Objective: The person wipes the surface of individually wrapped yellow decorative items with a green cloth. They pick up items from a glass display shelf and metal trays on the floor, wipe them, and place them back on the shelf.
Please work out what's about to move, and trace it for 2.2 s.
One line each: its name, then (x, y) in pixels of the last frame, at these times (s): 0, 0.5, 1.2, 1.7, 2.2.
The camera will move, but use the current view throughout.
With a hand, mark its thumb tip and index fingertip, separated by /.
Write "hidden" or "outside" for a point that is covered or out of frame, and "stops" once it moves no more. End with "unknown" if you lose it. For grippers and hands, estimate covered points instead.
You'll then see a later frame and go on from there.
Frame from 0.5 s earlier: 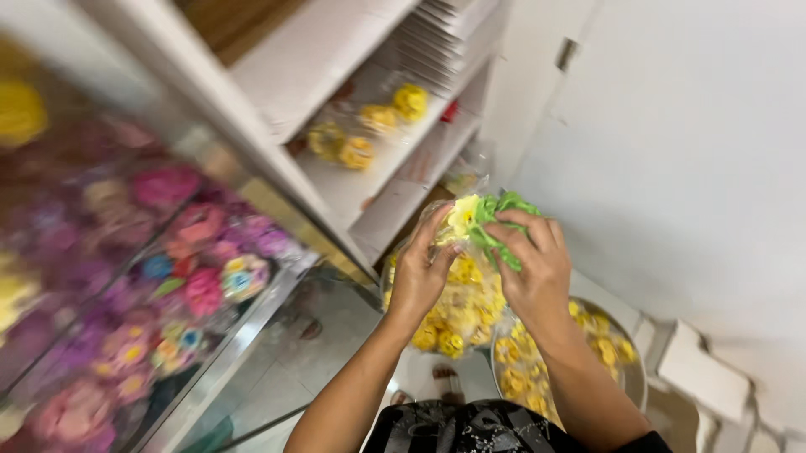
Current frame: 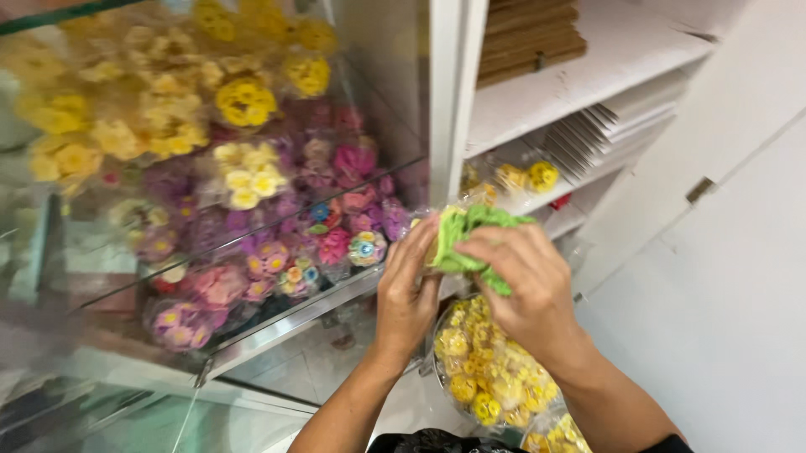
green cloth: (480, 239) (382, 222) (310, 280) stops
plastic-wrapped pale yellow flower: (437, 239) (327, 249) (300, 241) (277, 249) (244, 244)
left hand: (452, 269)/(443, 230) (350, 275)/(326, 238) (308, 284)/(280, 254) (301, 293)/(256, 261) (263, 300)/(227, 258)
right hand: (470, 270)/(459, 255) (375, 258)/(347, 249) (322, 314)/(290, 314) (319, 310)/(285, 316) (326, 306)/(298, 306)

